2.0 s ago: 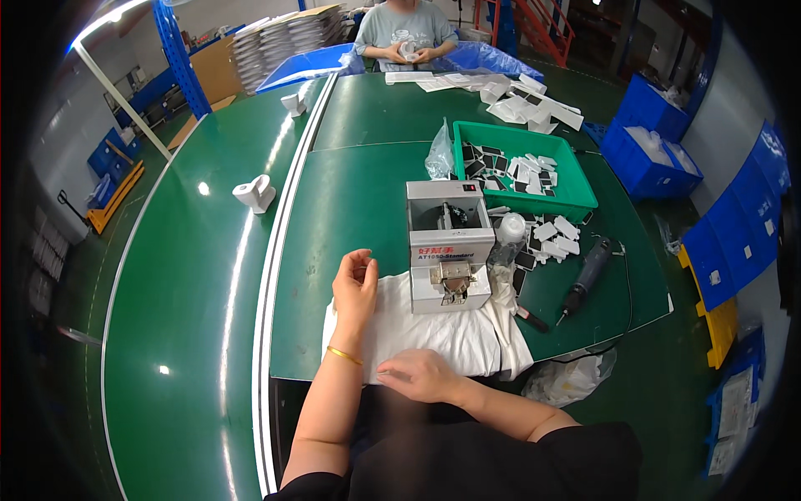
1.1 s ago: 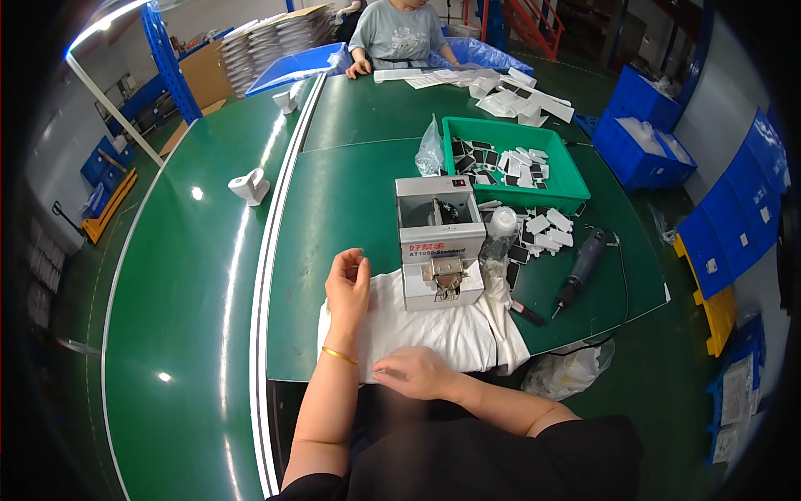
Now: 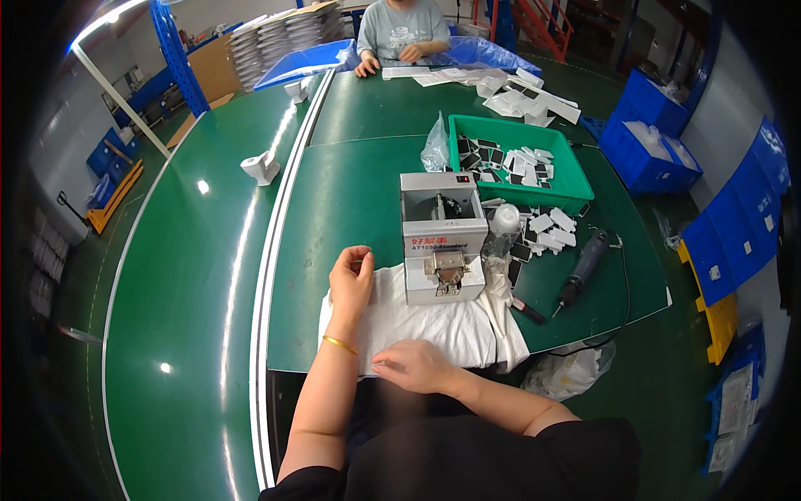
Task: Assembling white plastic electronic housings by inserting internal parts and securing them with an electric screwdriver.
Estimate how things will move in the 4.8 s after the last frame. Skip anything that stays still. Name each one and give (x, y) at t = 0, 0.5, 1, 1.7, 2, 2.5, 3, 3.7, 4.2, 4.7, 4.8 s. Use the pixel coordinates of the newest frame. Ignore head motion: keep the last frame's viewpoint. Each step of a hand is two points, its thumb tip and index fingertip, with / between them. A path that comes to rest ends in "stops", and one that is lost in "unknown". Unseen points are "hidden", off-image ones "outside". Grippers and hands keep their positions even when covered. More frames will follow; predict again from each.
white toilet-shaped plastic housing: hidden outside outside (316, 377) (412, 328) (426, 332) (454, 351) (451, 355) (449, 359) (458, 358) (458, 357)
left hand: (368, 253)/(366, 250) (365, 259)/(360, 253) outside (299, 355)/(302, 316) (397, 316)/(400, 283) (449, 373)/(403, 296) (437, 383)/(426, 333) (452, 384)/(443, 330) (447, 387)/(448, 349) (445, 395)/(430, 338) (445, 395)/(428, 336)
right hand: (379, 369)/(379, 362) (386, 359)/(384, 355) (384, 367)/(383, 361) (385, 372)/(381, 347) (410, 361)/(424, 321) (464, 322)/(419, 321) (488, 316)/(450, 332) (539, 226)/(544, 207) (526, 254)/(524, 235) (569, 219)/(577, 193) (568, 220)/(574, 199)

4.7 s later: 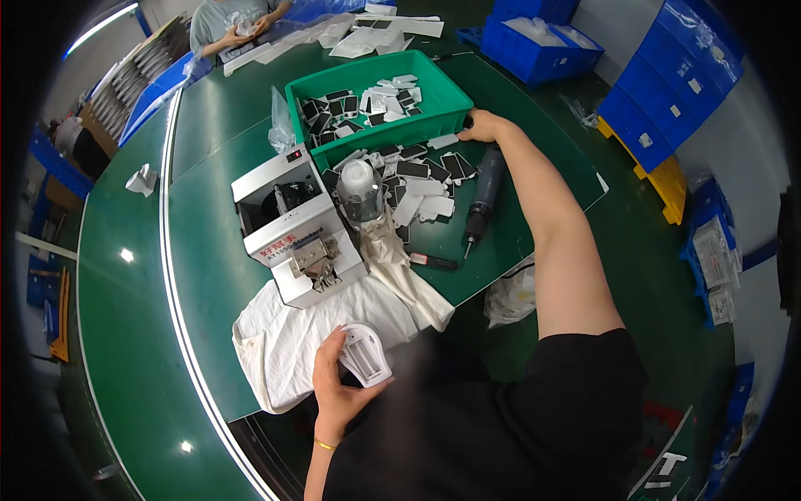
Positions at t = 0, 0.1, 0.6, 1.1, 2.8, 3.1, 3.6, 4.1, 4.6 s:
right hand: (457, 137)/(459, 107) (457, 138)/(458, 114) (461, 155)/(442, 138) (451, 153)/(457, 143) (452, 147)/(465, 129) (433, 146)/(448, 130) (384, 152)/(384, 145) (362, 115)/(385, 72) (379, 120)/(368, 97)

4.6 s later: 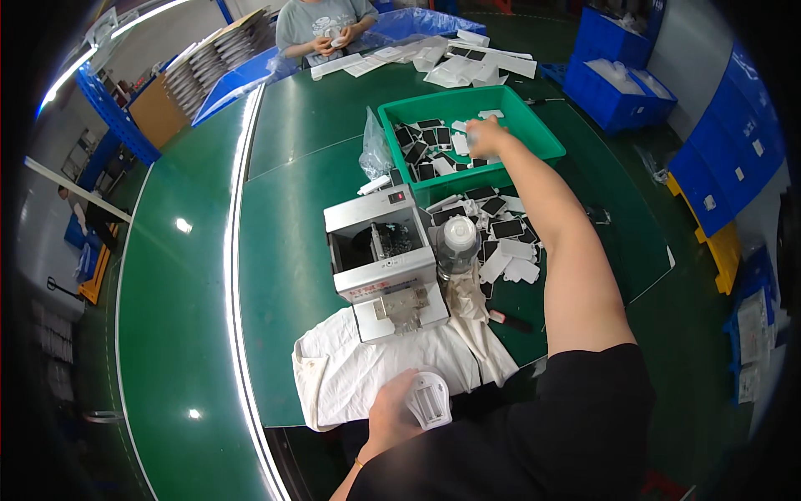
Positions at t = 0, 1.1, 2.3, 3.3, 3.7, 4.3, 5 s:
handful of black-and-white battery covers: (476, 140) (509, 210) hidden hidden hidden hidden hidden
handful of black-and-white battery covers: hidden (431, 151) (438, 165) (488, 119) (513, 227) hidden hidden
handful of black-and-white battery covers: hidden hidden hidden hidden (479, 153) (462, 156) (446, 161)
right hand: (475, 158)/(466, 131) (443, 157)/(443, 135) (437, 191)/(425, 154) (472, 139)/(477, 122) (489, 223)/(477, 191) (457, 181)/(463, 140) (451, 187)/(445, 152)

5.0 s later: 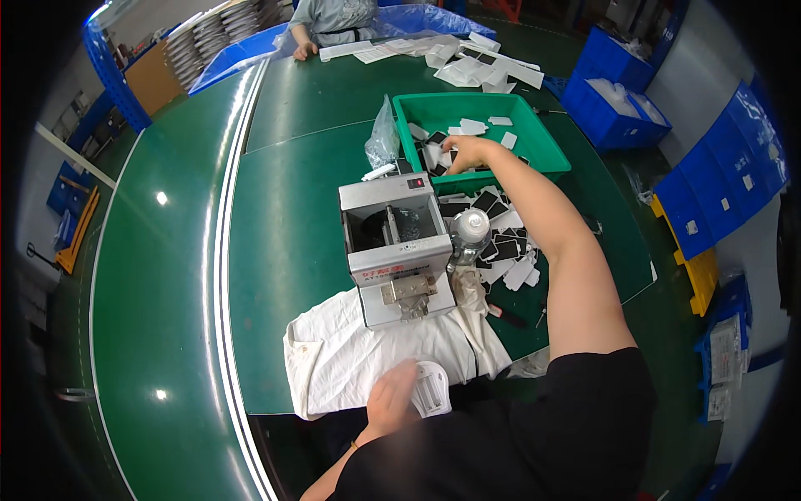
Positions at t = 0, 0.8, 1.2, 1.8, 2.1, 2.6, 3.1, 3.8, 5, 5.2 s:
dark electric screwdriver: (559, 274) (559, 274) (559, 274) (559, 274) (559, 274) (559, 274) (559, 274) (559, 274) (416, 312) (414, 293)
white battery cover: hidden hidden hidden (487, 132) (500, 165) (431, 390) (431, 392) (431, 402) (431, 389) (432, 387)
handful of black-and-white battery covers: (447, 155) (509, 142) (504, 210) hidden hidden hidden hidden hidden hidden hidden
left hand: (428, 398)/(412, 365) (439, 402)/(414, 364) (438, 400)/(411, 362) (441, 404)/(416, 365) (443, 405)/(403, 353) (444, 405)/(400, 354) (443, 410)/(405, 360) (441, 420)/(411, 363) (439, 410)/(439, 375) (439, 407)/(442, 374)
right hand: (450, 181)/(446, 147) (505, 166)/(504, 138) (493, 181)/(493, 166) (482, 141)/(487, 132) (494, 178)/(499, 139) (435, 384)/(429, 368) (438, 378)/(433, 338) (440, 384)/(435, 342) (408, 288)/(432, 204) (385, 248)/(415, 182)

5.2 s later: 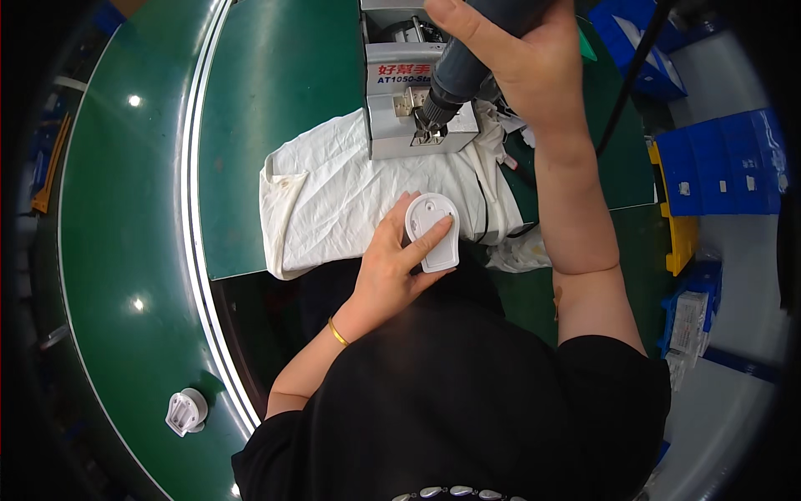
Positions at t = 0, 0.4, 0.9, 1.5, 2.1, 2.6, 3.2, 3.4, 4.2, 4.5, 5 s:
white toilet-shaped plastic housing: (432, 232) (432, 233) (432, 232) (432, 232) (428, 229) (367, 227) (149, 185) (145, 155) stops
white toilet-shaped plastic housing: (186, 411) (186, 411) (186, 411) (186, 411) (186, 411) (186, 411) (186, 411) (186, 411) (531, 228) (518, 235) (497, 237)
dark electric screwdriver: (488, 31) (582, 96) (582, 150) (567, 143) (597, 104) (578, 129) stops
white battery cover: hidden hidden hidden hidden hidden hidden hidden hidden (549, 136) (549, 136) (524, 98)
right hand: (437, 8)/outside (485, 103)/(492, 26) (454, 173)/(473, 110) (437, 173)/(453, 128) (582, 80)/(580, 64) (570, 104)/(570, 103) (581, 98)/(591, 86) (574, 114)/(576, 99) (455, 214)/(443, 167) (506, 138)/(510, 119) (519, 102)/(524, 93)

